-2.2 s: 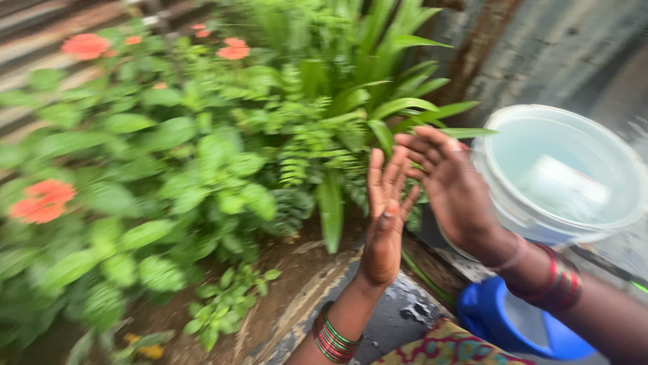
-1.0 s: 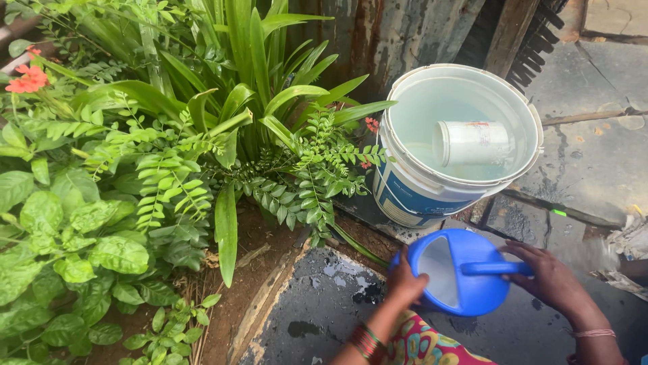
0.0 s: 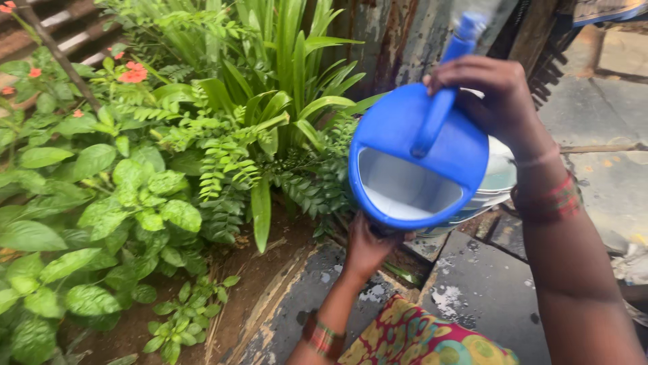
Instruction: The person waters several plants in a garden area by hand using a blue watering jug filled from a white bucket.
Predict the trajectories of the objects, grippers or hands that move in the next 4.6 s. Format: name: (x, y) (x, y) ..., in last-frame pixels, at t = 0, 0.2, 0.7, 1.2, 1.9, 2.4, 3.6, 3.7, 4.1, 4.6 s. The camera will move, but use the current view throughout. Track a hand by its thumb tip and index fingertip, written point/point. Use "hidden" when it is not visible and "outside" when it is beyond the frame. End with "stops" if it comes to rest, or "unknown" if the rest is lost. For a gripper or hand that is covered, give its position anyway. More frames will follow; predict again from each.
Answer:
blue watering can: (418, 157) (423, 129) (403, 109) (416, 95) (431, 93) (445, 78) (440, 71) (439, 71) (434, 72) (432, 76)
small white plastic tub: (498, 157) (498, 157) (498, 157) (478, 122) (507, 116) (620, 50) (608, 67) (607, 66) (603, 54) (587, 45)
left hand: (410, 231)/(384, 201) (427, 205)/(409, 182) (417, 165)/(409, 162) (431, 148)/(423, 149) (453, 139)/(437, 149) (481, 117)/(457, 133) (476, 106)/(458, 119) (476, 106)/(457, 121) stops
right hand: (446, 94)/(435, 83) (443, 62)/(433, 54) (472, 159)/(448, 153) (465, 162)/(471, 163) (526, 124)/(537, 109) outside (631, 17)/(623, 2) (625, 13)/outside outside outside

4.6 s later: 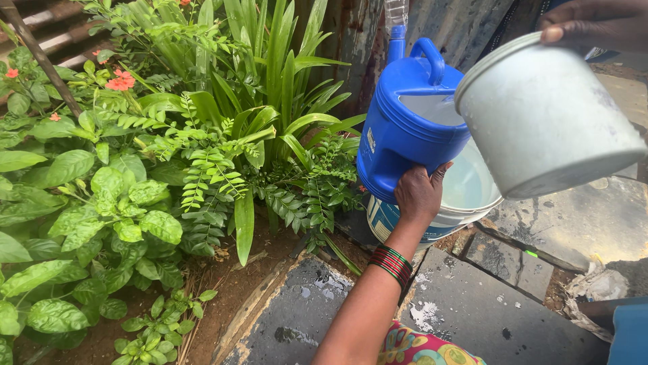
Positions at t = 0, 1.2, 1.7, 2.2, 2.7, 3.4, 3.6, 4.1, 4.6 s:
blue watering can: (413, 127) (428, 132) (423, 136) (428, 134) (429, 136) (421, 127) (418, 126) (418, 129) (425, 135)
small white plastic tub: (547, 117) (605, 113) (471, 187) (471, 190) (576, 126) (556, 132) (558, 128) (564, 125) (564, 127)
left hand: (450, 161)/(434, 172) (461, 170)/(443, 186) (455, 172)/(435, 184) (456, 171)/(438, 184) (460, 171)/(439, 182) (457, 162)/(439, 178) (457, 161)/(438, 178) (456, 163)/(438, 180) (455, 169)/(439, 186)
right hand: (545, 40)/(552, 59) (631, 73)/(634, 74) (480, 159)/(486, 174) (470, 166)/(486, 171) (588, 106)/(602, 87) (545, 77)/(547, 76) (540, 64)/(543, 67) (552, 44)/(565, 57) (590, 87)/(605, 72)

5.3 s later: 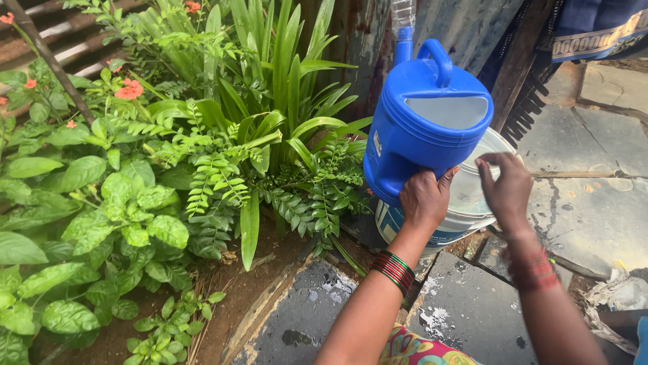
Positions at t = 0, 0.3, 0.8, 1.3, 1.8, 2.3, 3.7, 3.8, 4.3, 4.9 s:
blue watering can: (426, 128) (426, 134) (464, 119) (425, 58) (436, 90) (397, 6) outside outside outside outside
left hand: (457, 167)/(438, 181) (435, 186)/(429, 184) (376, 169)/(378, 165) (344, 83)/(342, 73) (342, 94)/(344, 100) (313, 58)/(322, 78) outside outside outside outside
right hand: (475, 166)/(480, 163) (440, 178)/(430, 185) (497, 145)/(484, 168) (511, 127)/(482, 138) (492, 136)/(477, 154) outside/(447, 28) outside outside outside outside

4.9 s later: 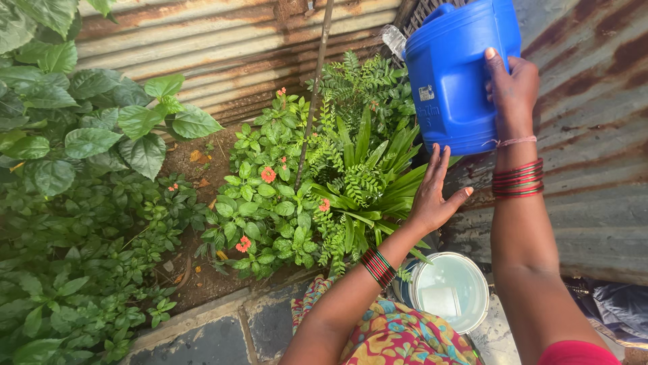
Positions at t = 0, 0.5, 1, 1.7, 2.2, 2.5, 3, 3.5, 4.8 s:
blue watering can: (462, 76) (443, 73) (452, 74) (494, 83) (516, 87) (536, 74) (552, 73) (549, 75) (455, 82)
left hand: (471, 191)/(444, 145) (466, 190)/(434, 145) (473, 192)/(444, 145) (490, 201)/(464, 151) (495, 201)/(472, 149) (509, 189)/(487, 137) (515, 186)/(497, 134) (512, 187)/(496, 137) (449, 179)/(415, 137)
right hand: (488, 48)/(488, 74) (465, 46)/(467, 68) (479, 44)/(480, 67) (522, 59)/(518, 81) (550, 67)/(539, 86) (578, 52)/(565, 72) (595, 52)/(580, 68) (588, 55)/(575, 72) (475, 63)/(470, 76)

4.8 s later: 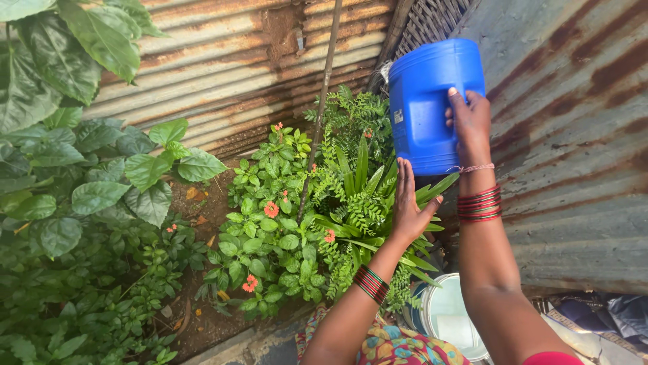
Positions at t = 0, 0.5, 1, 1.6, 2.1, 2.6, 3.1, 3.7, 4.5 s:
blue watering can: (435, 106) (418, 112) (414, 119) (440, 130) (485, 151) (506, 173) (512, 184) (484, 144) (437, 102)
left hand: (442, 197)/(404, 160) (431, 197)/(390, 165) (424, 201)/(384, 170) (436, 213)/(398, 174) (465, 239)/(435, 193) (477, 246)/(437, 214) (443, 230)/(450, 214) (456, 196)/(448, 181) (416, 154)/(408, 144)
right hand: (451, 88)/(448, 99) (430, 96)/(429, 107) (430, 102)/(426, 113) (452, 115)/(447, 125) (505, 137)/(496, 146) (535, 163)/(524, 173) (547, 175)/(537, 182) (496, 137)/(503, 137) (447, 97)/(462, 89)

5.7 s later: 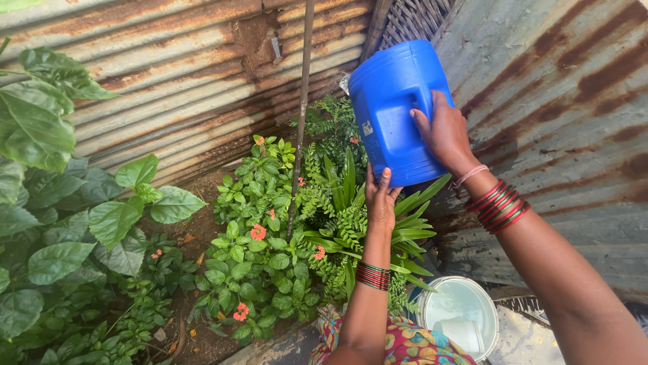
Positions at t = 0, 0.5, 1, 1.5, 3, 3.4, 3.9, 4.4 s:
blue watering can: (402, 112) (402, 109) (386, 109) (429, 115) (504, 138) (504, 145) (478, 141) (434, 131)
left hand: (388, 171)/(372, 157) (387, 168)/(371, 156) (375, 167)/(359, 156) (408, 170)/(396, 156) (465, 188)/(448, 175) (466, 191)/(455, 177) (444, 191)/(432, 178) (414, 188)/(395, 175)
right hand: (414, 112)/(430, 93) (413, 109)/(434, 88) (397, 109)/(415, 88) (440, 116)/(459, 98) (516, 143)/(540, 126) (515, 149)/(539, 133) (489, 145)/(513, 127) (447, 136)/(467, 114)

